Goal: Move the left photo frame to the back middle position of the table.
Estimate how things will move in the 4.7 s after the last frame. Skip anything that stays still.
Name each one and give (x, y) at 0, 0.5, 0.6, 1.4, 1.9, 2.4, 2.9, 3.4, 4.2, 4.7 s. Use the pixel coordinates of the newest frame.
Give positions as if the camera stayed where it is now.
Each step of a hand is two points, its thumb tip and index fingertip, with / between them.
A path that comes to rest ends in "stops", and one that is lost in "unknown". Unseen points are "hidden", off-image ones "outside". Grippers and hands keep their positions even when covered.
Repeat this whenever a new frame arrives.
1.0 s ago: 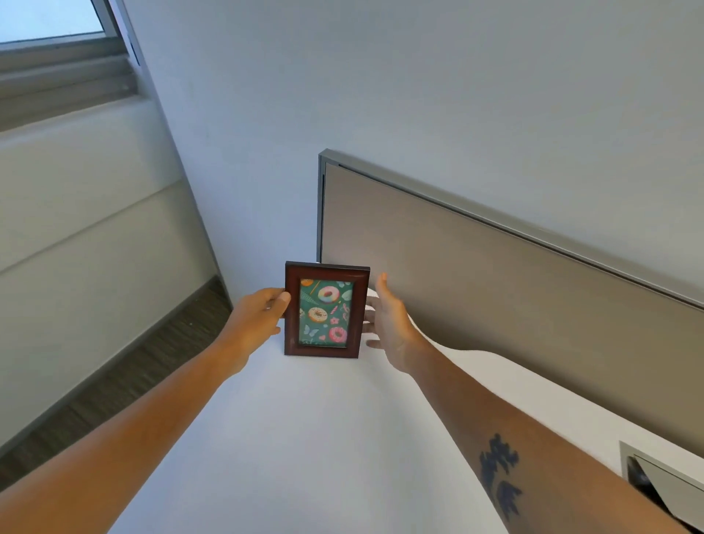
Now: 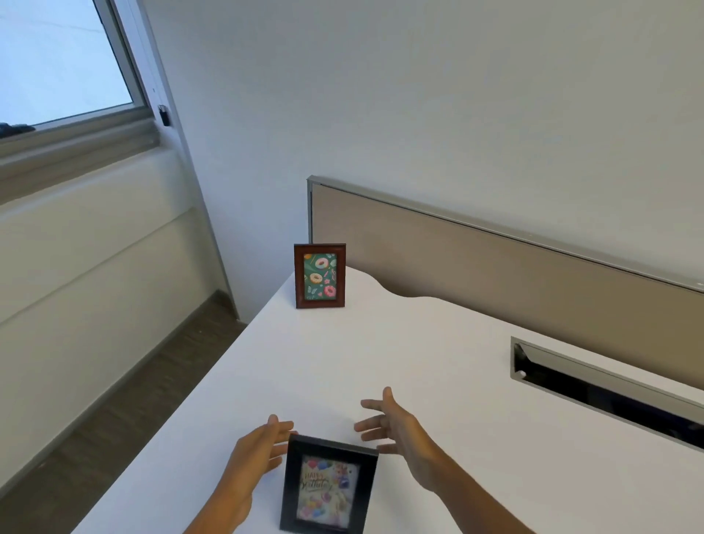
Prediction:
black photo frame with birthday picture: (328, 489) (328, 489) (328, 489) (329, 497) (373, 484) (477, 462) (505, 387) (502, 338) (495, 332) (493, 334)
left hand: (276, 417)/(292, 428) (272, 458)/(287, 462) (275, 466)/(288, 469) (285, 482)/(297, 487) (334, 466)/(344, 461) (448, 434)/(457, 440) (484, 361)/(491, 369) (483, 315)/(481, 320) (477, 310)/(468, 311) (476, 312)/(471, 316)
right hand: (385, 389)/(362, 408) (389, 434)/(355, 462) (390, 442)/(354, 470) (386, 456)/(345, 470) (436, 445)/(390, 454) (553, 433)/(499, 432) (569, 360)/(527, 364) (558, 313)/(521, 321) (542, 304)/(514, 314) (540, 306)/(511, 318)

